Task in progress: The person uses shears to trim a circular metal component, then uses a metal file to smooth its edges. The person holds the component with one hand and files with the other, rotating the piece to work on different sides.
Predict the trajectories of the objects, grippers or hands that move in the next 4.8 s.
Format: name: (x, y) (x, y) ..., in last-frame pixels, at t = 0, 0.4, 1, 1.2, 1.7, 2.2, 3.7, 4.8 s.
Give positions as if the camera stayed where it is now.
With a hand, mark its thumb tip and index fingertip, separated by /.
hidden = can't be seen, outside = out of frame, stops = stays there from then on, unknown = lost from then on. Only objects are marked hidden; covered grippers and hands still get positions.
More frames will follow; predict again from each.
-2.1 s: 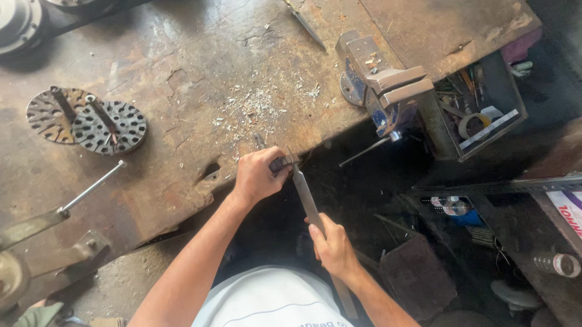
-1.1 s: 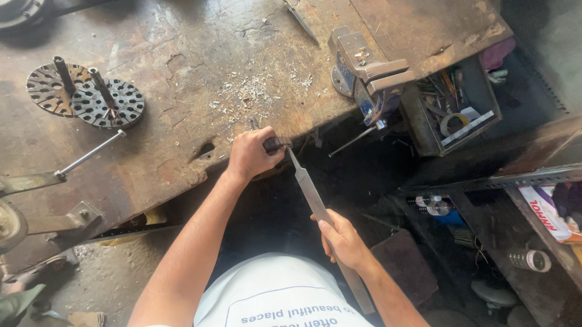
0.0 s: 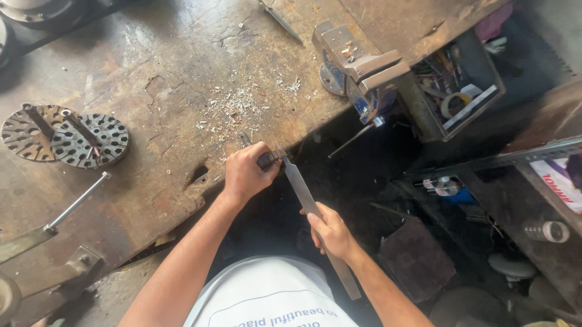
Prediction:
long flat metal file: (320, 227) (343, 257) outside (443, 271) (520, 234) (296, 184) (275, 150) (303, 151)
right hand: (310, 212)/(301, 211) (336, 250)/(326, 248) outside/(580, 234) (469, 245)/(438, 238) (489, 270)/(474, 224) (300, 195)/(301, 169) (285, 173)/(281, 148) (310, 169)/(306, 147)

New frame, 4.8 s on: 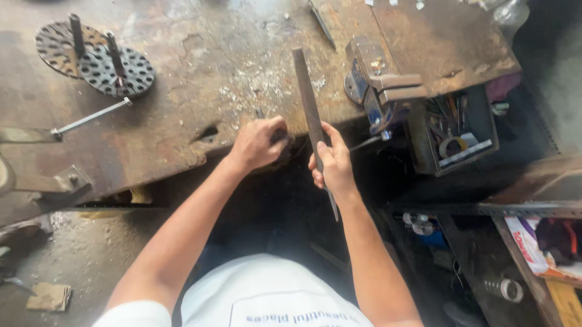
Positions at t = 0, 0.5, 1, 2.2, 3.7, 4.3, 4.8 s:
long flat metal file: (316, 134) (309, 173) (312, 177) (293, 134) (321, 189) (299, 146) (316, 154)
right hand: (319, 153)/(319, 133) (312, 187)/(312, 161) (313, 191)/(314, 161) (302, 149)/(302, 129) (323, 207)/(325, 174) (304, 172)/(313, 145) (318, 166)/(318, 147)

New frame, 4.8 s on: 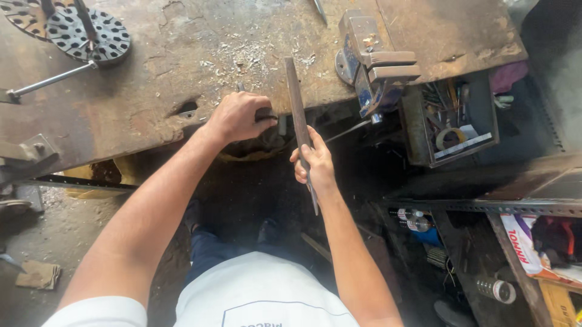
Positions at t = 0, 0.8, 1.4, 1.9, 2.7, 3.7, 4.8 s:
long flat metal file: (303, 136) (282, 141) (296, 141) (282, 152) (283, 113) (281, 139) (285, 143)
small dark ribbed metal component: (265, 114) (253, 108) (255, 114) (258, 117) (256, 114) (257, 115) (256, 108)
left hand: (272, 125)/(265, 113) (268, 117)/(264, 107) (271, 125)/(258, 116) (266, 120)/(260, 110) (265, 118)/(263, 102) (268, 121)/(263, 110) (267, 113)/(262, 101)
right hand: (304, 149)/(306, 130) (290, 166)/(290, 140) (304, 167)/(306, 145) (283, 164)/(285, 134) (288, 125)/(285, 109) (284, 163)/(289, 134) (287, 157)/(288, 129)

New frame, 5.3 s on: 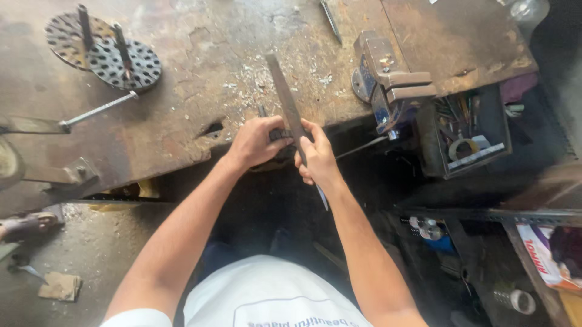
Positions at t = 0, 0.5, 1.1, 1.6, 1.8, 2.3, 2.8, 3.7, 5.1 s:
long flat metal file: (297, 133) (315, 197) (303, 170) (302, 168) (288, 130) (318, 195) (321, 193) (313, 183) (291, 129)
right hand: (305, 147)/(302, 131) (320, 210)/(320, 183) (306, 188)/(308, 161) (302, 183)/(306, 155) (295, 140)/(297, 120) (320, 210)/(319, 184) (325, 208)/(322, 179) (319, 206)/(319, 179) (293, 138)/(294, 119)

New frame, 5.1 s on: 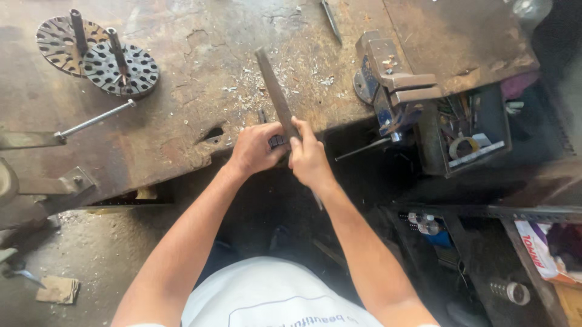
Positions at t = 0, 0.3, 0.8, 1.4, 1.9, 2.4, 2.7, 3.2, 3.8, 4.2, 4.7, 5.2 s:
long flat metal file: (290, 130) (294, 141) (295, 131) (289, 118) (297, 138) (302, 142) (326, 207) (319, 194) (291, 111) (300, 159) stops
right hand: (293, 139)/(294, 119) (300, 145)/(297, 130) (299, 160)/(303, 136) (292, 147)/(297, 125) (299, 163)/(304, 136) (306, 144)/(302, 126) (335, 229)/(332, 204) (329, 221)/(328, 201) (296, 141)/(300, 120) (303, 181)/(309, 156) (301, 183)/(309, 159) (298, 184)/(306, 160)

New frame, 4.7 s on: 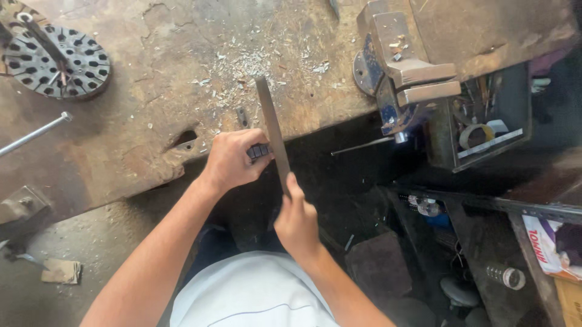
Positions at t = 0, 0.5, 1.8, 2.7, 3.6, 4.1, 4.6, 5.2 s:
long flat metal file: (284, 169) (284, 176) (311, 203) (273, 123) (273, 110) (269, 114) (289, 141) (301, 195)
small dark ribbed metal component: (258, 151) (258, 150) (261, 139) stops
left hand: (273, 155)/(269, 142) (270, 152)/(265, 141) (274, 145)/(263, 133) (271, 144)/(266, 129) (271, 147)/(268, 134) (269, 150)/(268, 136) (273, 145)/(269, 131) (272, 144)/(267, 131)
right hand: (287, 197)/(296, 172) (284, 201)/(292, 177) (319, 231)/(320, 205) (280, 152)/(282, 123) (283, 160)/(288, 136) (279, 155)/(281, 127) (291, 153)/(288, 132) (307, 228)/(311, 200)

